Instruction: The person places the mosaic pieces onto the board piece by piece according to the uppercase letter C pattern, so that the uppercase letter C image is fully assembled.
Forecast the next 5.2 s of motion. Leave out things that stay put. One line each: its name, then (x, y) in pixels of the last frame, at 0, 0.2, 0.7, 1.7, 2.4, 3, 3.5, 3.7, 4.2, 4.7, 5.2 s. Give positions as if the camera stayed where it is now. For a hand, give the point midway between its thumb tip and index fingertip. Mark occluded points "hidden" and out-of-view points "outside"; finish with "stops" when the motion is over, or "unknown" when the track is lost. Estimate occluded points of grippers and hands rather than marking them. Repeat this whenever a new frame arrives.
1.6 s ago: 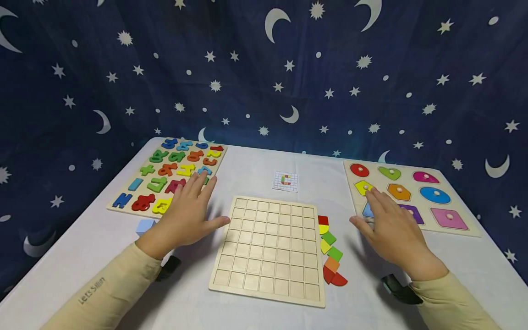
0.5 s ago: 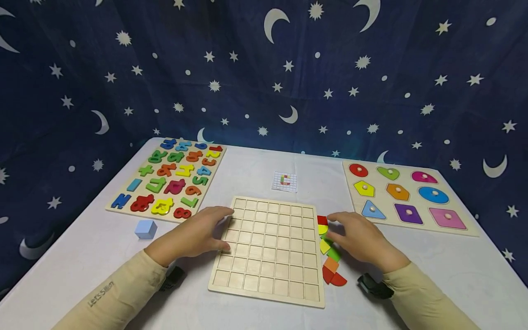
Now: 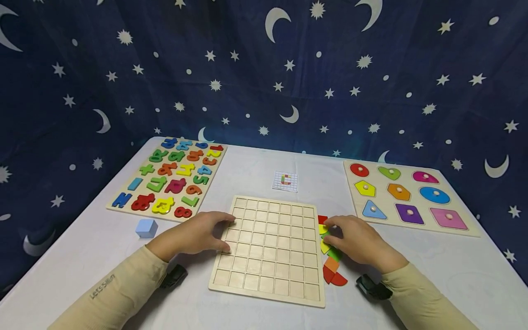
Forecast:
yellow quarter-circle tile: (323, 229) (323, 229) (325, 227) (329, 223) (331, 223) (334, 221) (328, 219) (325, 219) (317, 218) (308, 219) (297, 220)
right hand: (326, 236) (326, 235) (328, 231) (331, 225) (332, 226) (334, 223) (329, 221) (326, 220) (318, 219) (309, 220) (297, 221)

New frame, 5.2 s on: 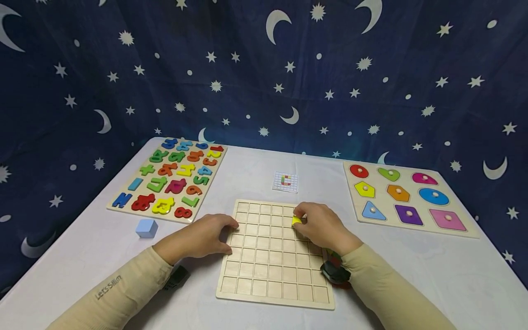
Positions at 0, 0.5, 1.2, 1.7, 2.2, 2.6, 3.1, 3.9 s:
right hand: (297, 222) (290, 221) (288, 221) (290, 224) (302, 218) (320, 215) (329, 215) (331, 216)

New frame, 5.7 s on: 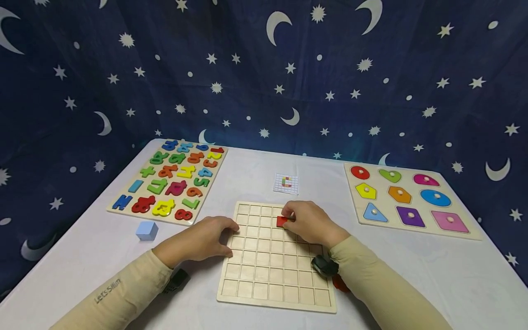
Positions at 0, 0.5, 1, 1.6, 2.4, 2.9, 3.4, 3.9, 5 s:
yellow quarter-circle tile: (331, 249) (331, 249) (331, 249) (331, 249) (331, 249) (331, 247) (330, 237) (330, 237) (304, 219)
right hand: (286, 222) (282, 223) (281, 222) (288, 217) (329, 240) (329, 245) (328, 240) (332, 238) (308, 222)

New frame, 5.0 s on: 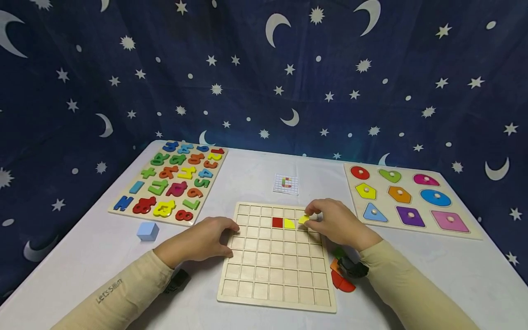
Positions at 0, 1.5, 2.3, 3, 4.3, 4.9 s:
yellow quarter-circle tile: (304, 219) (264, 221) stops
right hand: (307, 222) (267, 223) (268, 223) (290, 220) (332, 234) (345, 239)

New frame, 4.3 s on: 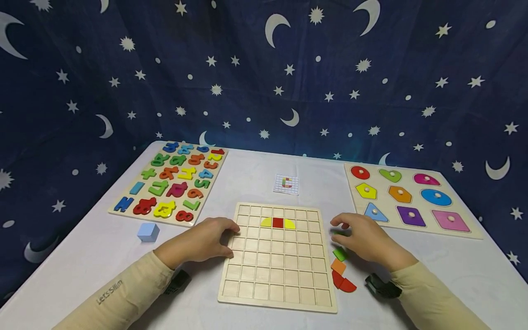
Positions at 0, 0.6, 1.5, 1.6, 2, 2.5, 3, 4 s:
green square tile: (341, 234) (342, 236) (333, 232) (332, 232) (319, 230) (298, 229) (281, 232) (268, 233)
right hand: (333, 234) (345, 239) (339, 236) (337, 235) (324, 232) (304, 231) (287, 233) (273, 233)

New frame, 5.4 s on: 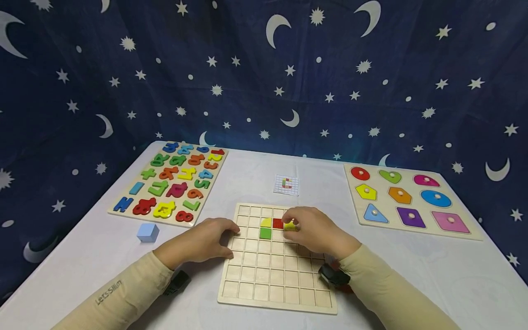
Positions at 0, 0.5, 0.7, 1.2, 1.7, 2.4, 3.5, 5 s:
green square tile: (340, 255) (340, 255) (340, 255) (340, 255) (339, 252) (336, 251) (306, 239) (269, 243)
right hand: (285, 231) (317, 236) (329, 241) (342, 252) (341, 254) (341, 253) (312, 242) (274, 244)

